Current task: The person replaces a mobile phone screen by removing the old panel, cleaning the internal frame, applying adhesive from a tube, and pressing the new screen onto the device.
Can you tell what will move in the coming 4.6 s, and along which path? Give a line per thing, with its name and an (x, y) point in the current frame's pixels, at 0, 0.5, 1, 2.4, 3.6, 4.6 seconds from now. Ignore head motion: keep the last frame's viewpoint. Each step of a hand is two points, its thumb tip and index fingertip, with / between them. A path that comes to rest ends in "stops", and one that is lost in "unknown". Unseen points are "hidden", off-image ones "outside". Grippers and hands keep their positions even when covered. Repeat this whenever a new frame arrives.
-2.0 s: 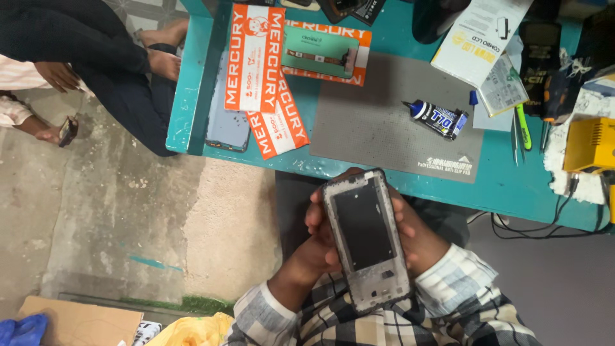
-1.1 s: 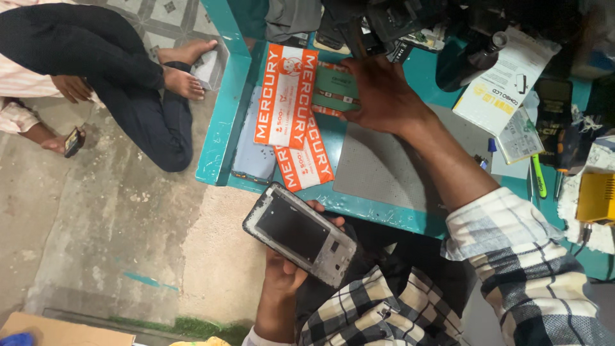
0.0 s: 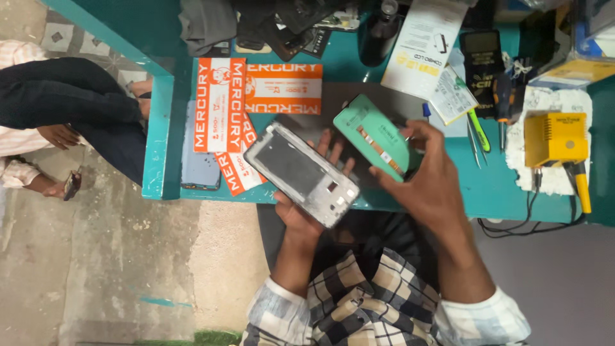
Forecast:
phone chassis frame: (301, 173) (299, 155) (299, 155) (302, 186) (311, 184) (318, 185)
replacement LCD screen with green backing: (373, 137) (367, 178) (370, 198) (422, 183) (404, 181) (396, 187)
left hand: (274, 198)/(309, 139) (272, 182)/(301, 119) (271, 177)/(309, 122) (304, 227)/(312, 157) (312, 224)/(316, 154) (322, 227)/(325, 154)
right hand: (373, 173)/(413, 124) (358, 209)/(395, 160) (409, 191)/(382, 180) (434, 236)/(445, 187) (421, 233)/(438, 171) (414, 234)/(432, 172)

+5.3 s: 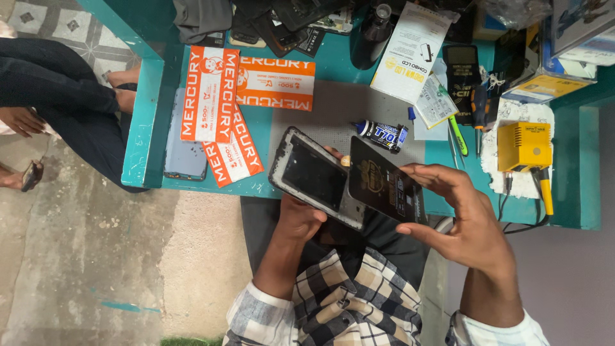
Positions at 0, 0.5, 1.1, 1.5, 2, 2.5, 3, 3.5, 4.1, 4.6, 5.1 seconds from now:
replacement LCD screen with green backing: (386, 183) (367, 183) (358, 186) (347, 167) (318, 128) (311, 110) (306, 111) (305, 108) (304, 107) stops
left hand: (324, 219)/(324, 150) (347, 221)/(336, 166) (353, 228)/(346, 181) (347, 207)/(333, 154) (298, 153)/(327, 116) (285, 135)/(321, 103) (282, 135)/(316, 99) (280, 136)/(318, 100) (277, 134)/(315, 95) (279, 137)/(310, 89) (272, 132)/(328, 110)
right hand: (399, 230)/(419, 169) (381, 229)/(399, 171) (371, 231)/(392, 173) (362, 215)/(379, 152) (332, 178)/(359, 95) (329, 167)/(363, 125) (326, 176)/(357, 138) (331, 169)/(363, 94) (324, 165)/(369, 63) (313, 175)/(362, 62) (308, 168)/(344, 55)

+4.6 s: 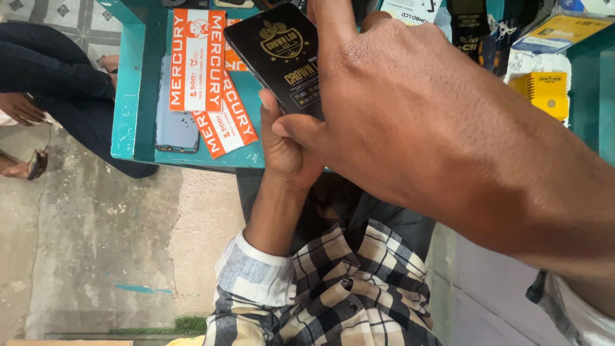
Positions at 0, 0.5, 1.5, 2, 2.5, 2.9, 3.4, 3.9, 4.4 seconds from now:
replacement LCD screen with green backing: (285, 62) (283, 62) (277, 67) (282, 83) (293, 86) (293, 92) (331, 120) (346, 131) (337, 164)
left hand: (263, 96)/(298, 47) (258, 94)/(319, 71) (255, 95)/(286, 44) (237, 108)/(293, 40) (236, 109)/(310, 43) (253, 116)/(316, 47) (345, 159)/(330, 76) (330, 125)/(351, 97) (337, 162)/(311, 118)
right hand: (297, 130)/outside (291, 122)/outside (299, 128)/(331, 20) (410, 82)/(416, 36) (385, 144)/(405, 126) (389, 140)/(397, 140) (365, 176)/(382, 138) (312, 172)/(314, 153) (362, 195)/(356, 195)

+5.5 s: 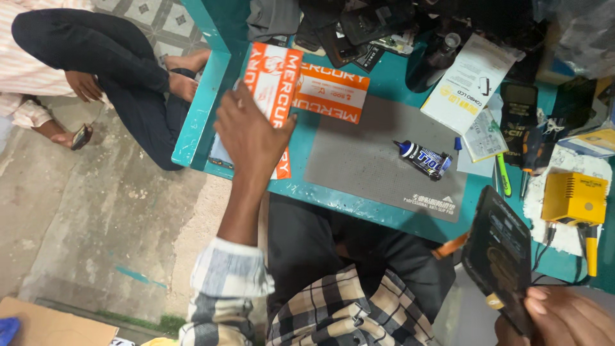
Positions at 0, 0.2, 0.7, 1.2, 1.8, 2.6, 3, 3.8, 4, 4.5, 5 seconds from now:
phone chassis frame: hidden hidden hidden (390, 188) (364, 178) (368, 164) (379, 165) stops
replacement LCD screen with green backing: (498, 255) (510, 254) (532, 265) hidden hidden hidden hidden hidden hidden hidden hidden
orange and white Mercury card: (271, 85) (265, 117) (369, 165) (349, 173) (358, 196) (372, 143) (389, 144) stops
blue and black glue tube: (425, 159) (425, 159) (425, 159) (425, 159) (425, 159) (425, 159) (448, 158) (427, 213) (415, 219) (394, 236) (400, 251)
small blue glue cap: (457, 143) (457, 143) (457, 143) (457, 143) (457, 143) (457, 143) (457, 143) (457, 143) (460, 156) (469, 193) (445, 250)
left hand: (291, 121)/(239, 86) (289, 143)/(237, 118) (334, 199)/(351, 144) (325, 203)/(345, 133) (323, 195)/(334, 130) (327, 182)/(338, 123) (363, 173)/(367, 137) (412, 194)/(426, 186) (407, 199)/(417, 190) (404, 245)/(402, 220) (409, 265)/(407, 235)
right hand: (518, 312)/(536, 297) (523, 314)/(520, 307) (545, 313)/(567, 309) (402, 186)/(398, 170) (351, 166)/(349, 153) (385, 203)/(411, 142) (454, 192)/(455, 164) (464, 209)/(471, 206) (466, 155)/(473, 147) (465, 201)/(473, 178) (440, 257)/(452, 238)

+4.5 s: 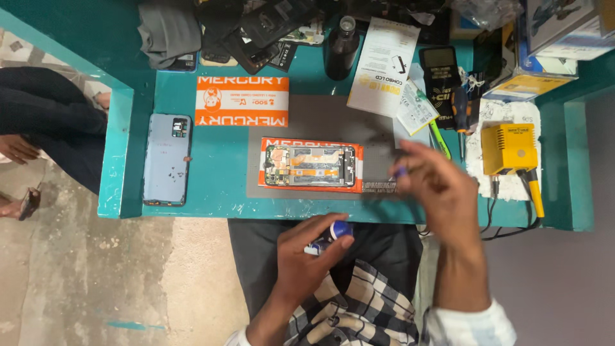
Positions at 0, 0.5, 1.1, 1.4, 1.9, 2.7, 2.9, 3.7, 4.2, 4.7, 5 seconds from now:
blue and black glue tube: (329, 238) (328, 257) (328, 261) (328, 261) (329, 262) (333, 264) (338, 261) (354, 244) (356, 253) (404, 192) (420, 97)
small blue glue cap: (399, 173) (380, 239) (378, 250) (379, 252) (377, 254) (370, 257) (365, 253) (369, 236) (367, 250) (442, 195) (452, 105)
left hand: (349, 240)/(343, 216) (353, 261)/(343, 232) (354, 265)/(343, 236) (354, 266)/(344, 237) (354, 267)/(345, 239) (355, 273)/(346, 240) (358, 278)/(350, 236) (365, 272)/(362, 230) (360, 274)/(358, 238) (361, 216)/(341, 175) (290, 198)/(268, 141)
right hand: (399, 180)/(402, 156) (378, 247)/(384, 226) (372, 254)/(378, 238) (373, 255)/(379, 238) (373, 256)/(378, 240) (366, 260)/(370, 244) (358, 259)/(360, 243) (371, 230)/(389, 249) (369, 244)/(372, 246) (409, 199)/(417, 183) (424, 103)/(443, 93)

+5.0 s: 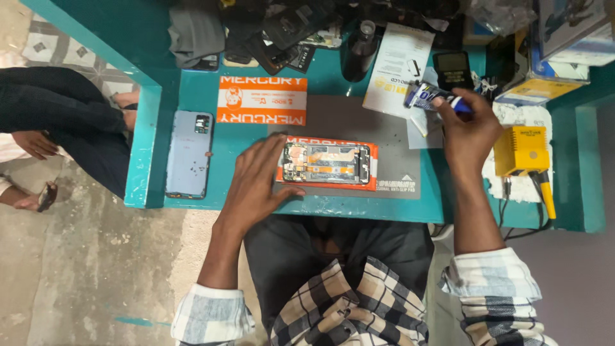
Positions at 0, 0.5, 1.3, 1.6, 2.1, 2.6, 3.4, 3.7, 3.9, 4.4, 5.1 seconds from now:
phone chassis frame: (326, 162) (321, 160) (320, 161) (321, 161) (323, 161) (305, 163) (287, 155) stops
orange and white Mercury card: (328, 141) (321, 140) (321, 139) (321, 139) (323, 140) (309, 141) (282, 136) stops
small blue glue cap: (463, 107) (452, 116) stops
left hand: (303, 193)/(284, 136) (300, 191)/(287, 135) (304, 191)/(287, 135) (306, 192)/(288, 137) (305, 188)/(289, 137) (301, 188)/(285, 136) (298, 184)/(277, 136) (298, 185)/(277, 136) (299, 185)/(276, 136) (300, 183)/(276, 134) (297, 179)/(278, 136)
right hand: (436, 104)/(456, 94) (368, 157)/(345, 146) (376, 171)/(368, 166) (377, 153)/(374, 151) (439, 153)/(440, 137) (318, 175)/(308, 164) (317, 173)/(309, 164) (321, 175)/(312, 167) (320, 176)/(311, 167) (322, 172)/(309, 167) (318, 169)/(305, 165)

